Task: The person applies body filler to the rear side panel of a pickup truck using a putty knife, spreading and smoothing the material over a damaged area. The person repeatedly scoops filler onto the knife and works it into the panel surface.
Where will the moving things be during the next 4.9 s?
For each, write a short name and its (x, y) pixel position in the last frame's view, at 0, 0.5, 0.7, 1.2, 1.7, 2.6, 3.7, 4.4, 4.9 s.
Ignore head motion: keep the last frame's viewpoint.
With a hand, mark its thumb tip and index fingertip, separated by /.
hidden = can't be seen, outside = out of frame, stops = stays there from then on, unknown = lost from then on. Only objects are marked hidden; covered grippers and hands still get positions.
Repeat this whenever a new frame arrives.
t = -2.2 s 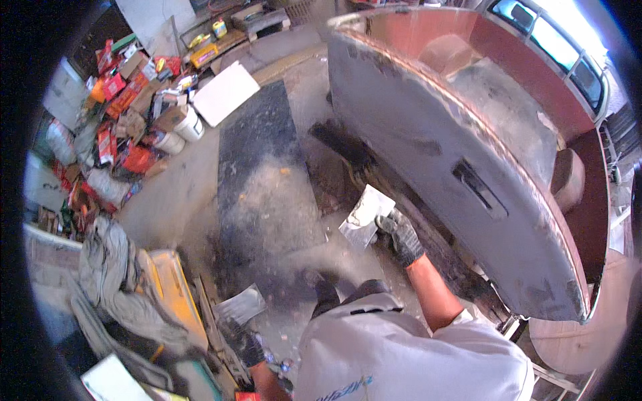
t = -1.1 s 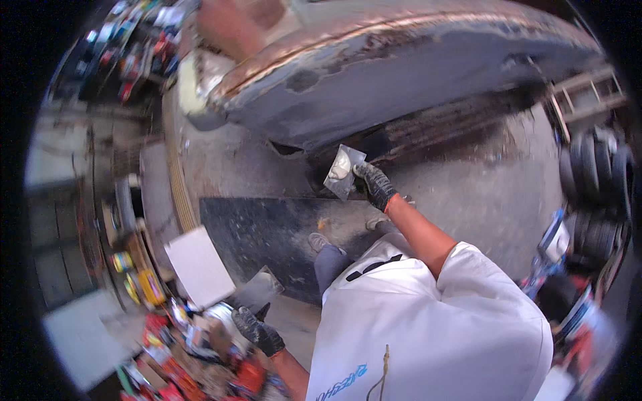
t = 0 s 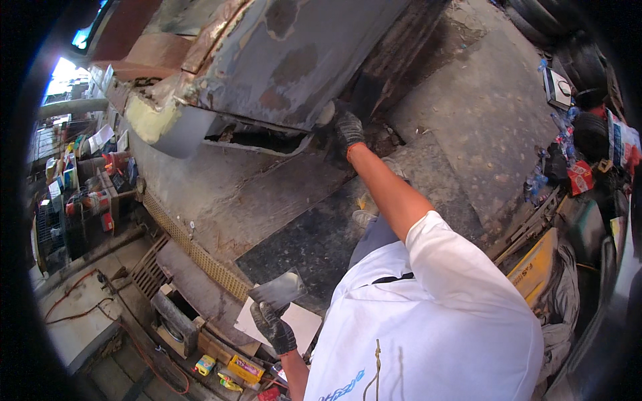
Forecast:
small steel putty spreader: (327, 115) (321, 113) (306, 101) (335, 120) (322, 126) (298, 77) (326, 89) (345, 72) (326, 125)
small steel putty spreader: (278, 291) (279, 274) (277, 269) (284, 289) (292, 293) (290, 285) (295, 286) (293, 278) (296, 291)
left hand: (262, 306)/(264, 297) (260, 289)/(262, 281) (259, 283)/(258, 275) (267, 303)/(268, 295) (275, 305)/(278, 298) (274, 301)/(273, 294) (278, 299)/(281, 293) (276, 292)/(276, 284) (280, 304)/(282, 297)
right hand: (318, 126)/(335, 104) (320, 98)/(325, 95) (307, 90)/(309, 88) (337, 125)/(341, 120) (317, 114)/(322, 109) (313, 66)/(316, 70) (326, 94)/(332, 90) (343, 67)/(348, 64) (327, 124)/(329, 120)

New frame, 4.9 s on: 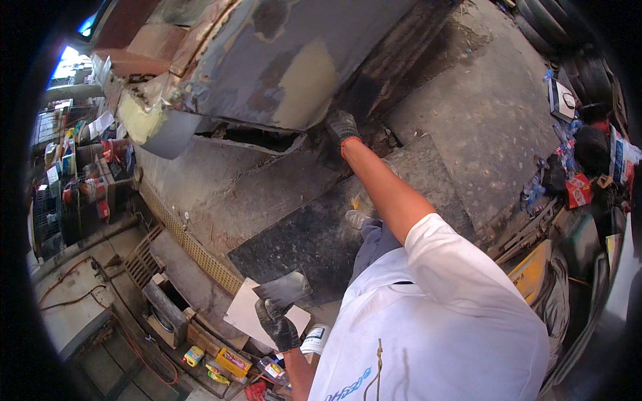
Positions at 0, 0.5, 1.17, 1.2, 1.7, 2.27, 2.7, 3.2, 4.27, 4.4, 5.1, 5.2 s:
small steel putty spreader: (323, 124) (311, 111) (303, 56) (315, 58) (345, 94) (331, 72) (333, 57) (365, 45) (359, 144) (354, 157) (339, 186) (335, 190)
small steel putty spreader: (283, 290) (282, 284) (274, 261) (272, 262) (287, 278) (289, 251) (296, 246) (306, 222) (309, 240) (309, 228) (313, 223) (319, 226)
left hand: (267, 302)/(269, 295) (265, 296)/(267, 290) (255, 285)/(255, 277) (254, 286)/(253, 278) (269, 297)/(271, 287) (273, 265)/(275, 259) (277, 262)/(278, 256) (293, 247)/(297, 245) (302, 266)/(302, 260) (302, 257)/(302, 251) (320, 245)/(308, 241) (334, 244)/(319, 239)
right hand: (324, 123)/(326, 119) (319, 112)/(320, 106) (309, 72)/(315, 60) (323, 74)/(326, 60) (346, 107)/(353, 100) (333, 75)/(340, 65) (338, 55)/(337, 46) (380, 40)/(373, 37) (363, 135)/(358, 140) (369, 153)/(360, 147) (347, 172)/(349, 173) (353, 181)/(348, 176)

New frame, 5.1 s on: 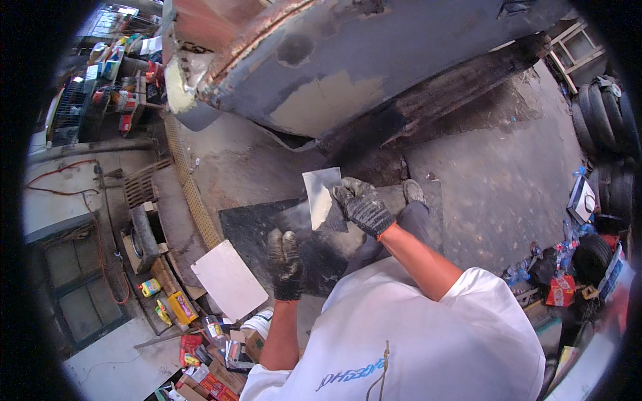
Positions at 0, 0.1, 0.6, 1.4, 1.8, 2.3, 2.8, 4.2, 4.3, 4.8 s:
small steel putty spreader: (324, 198) (322, 199) (366, 159) (363, 155) (455, 189) (472, 190) (389, 196) (354, 345) (354, 353) (383, 329)
small steel putty spreader: (293, 219) (296, 223) (293, 260) (299, 246) (334, 185) (355, 159) (351, 151) stops
long steel smoothing blade: (363, 136) (363, 136) (363, 136) (363, 136) (434, 177) (438, 166) (358, 182) outside outside (426, 396)
left hand: (288, 240)/(281, 232) (299, 244)/(290, 234) (276, 271)/(277, 267) (281, 257)/(282, 256) (317, 204)/(317, 200) (351, 183)/(357, 184) (363, 239)/(364, 231) (374, 296)/(392, 290) (371, 304)/(390, 294) (389, 300)/(404, 284)
right hand: (335, 190)/(338, 191) (340, 199)/(338, 192) (375, 154)/(372, 153) (370, 154)/(373, 154) (463, 196)/(462, 188) (483, 197)/(480, 194) (410, 200)/(398, 187) (391, 333)/(354, 351) (395, 341)/(355, 358) (416, 307)/(382, 338)

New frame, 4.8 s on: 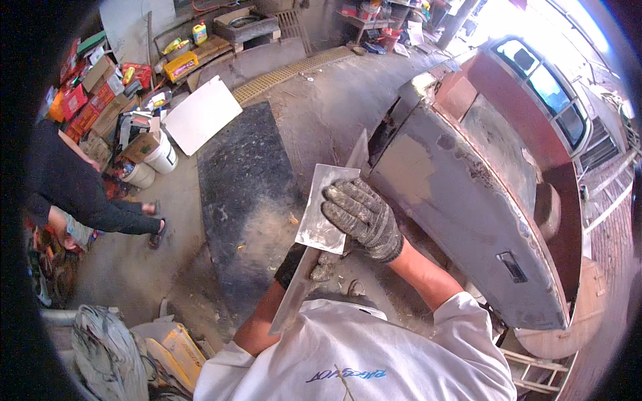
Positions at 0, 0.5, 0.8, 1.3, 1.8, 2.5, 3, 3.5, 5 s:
small steel putty spreader: (326, 208) (398, 222) (420, 211) (353, 227) (359, 236) (343, 209) (345, 182) hidden (392, 167)
long steel smoothing blade: (313, 246) (365, 262) (337, 253) (320, 258) (301, 236) (303, 247) (300, 234) (279, 247) (395, 194)
left hand: (301, 231)/(318, 239) (352, 253)/(367, 256) (331, 267)/(353, 254) (312, 255)/(326, 250) (307, 241)/(317, 234) (313, 219)/(313, 213) (309, 220)/(305, 213) (295, 241)/(281, 232) (411, 217)/(399, 212)
right hand: (344, 229)/(324, 206) (414, 247)/(403, 220) (422, 207)/(416, 191) (364, 223)/(356, 224) (370, 236)/(363, 230) (357, 228)/(345, 211) (350, 210)/(341, 184) (372, 170)/(371, 145) (373, 173)/(372, 177)

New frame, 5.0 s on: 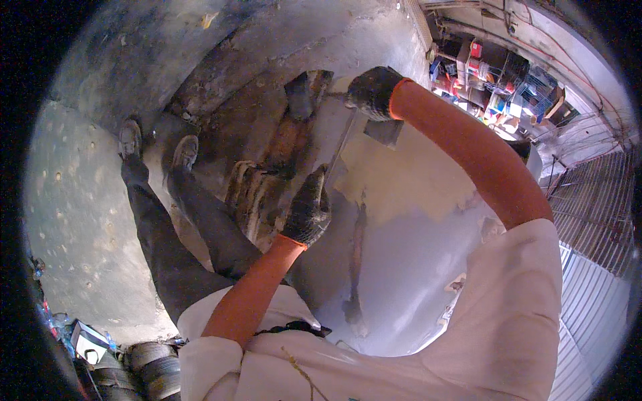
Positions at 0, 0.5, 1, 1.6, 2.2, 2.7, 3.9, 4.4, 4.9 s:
small steel putty spreader: (383, 130) (391, 137) (395, 141) (443, 173) (490, 220) (399, 143) (404, 154) (445, 181) (493, 231)
long steel smoothing blade: (339, 148) (348, 146) (357, 146) (403, 171) (450, 205) (360, 149) (360, 156) (397, 172) (448, 214)
left hand: (320, 192)/(323, 172) (335, 198)/(332, 171) (349, 203)/(343, 173) (388, 229)/(389, 201) (412, 272)/(417, 237) (351, 209)/(347, 179) (352, 215)/(348, 185) (374, 236)/(380, 202) (414, 271)/(427, 246)
right hand: (363, 103)/(352, 103) (369, 110)/(368, 110) (378, 110)/(373, 112) (435, 136)/(416, 131) (472, 172)/(463, 152) (382, 113)/(370, 111) (385, 123)/(376, 124) (424, 140)/(410, 134) (480, 201)/(468, 170)

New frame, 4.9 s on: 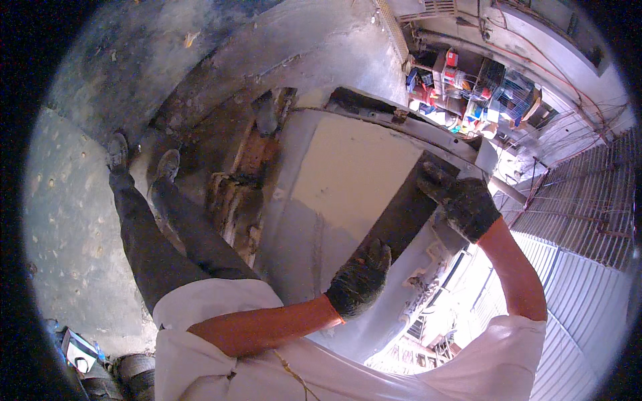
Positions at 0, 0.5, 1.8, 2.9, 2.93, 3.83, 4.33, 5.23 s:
small steel putty spreader: (453, 227) (359, 152) (397, 181) (458, 228) (458, 228) (464, 246) (230, 229) (374, 145)
long steel smoothing blade: (406, 214) (317, 159) (349, 177) (420, 210) (420, 210) (227, 102) (144, 7) outside
left hand: (379, 271)/(388, 246) (307, 217)/(305, 187) (336, 237)/(338, 207) (394, 276)/(399, 249) (396, 277)/(400, 250) (168, 174)/(167, 141) unknown
right hand: (439, 199)/(421, 169) (340, 123)/(330, 123) (378, 147)/(368, 146) (449, 186)/(439, 175) (450, 186)/(440, 176) (459, 209)/(478, 165) (237, 234)/(240, 220) (370, 144)/(375, 146)

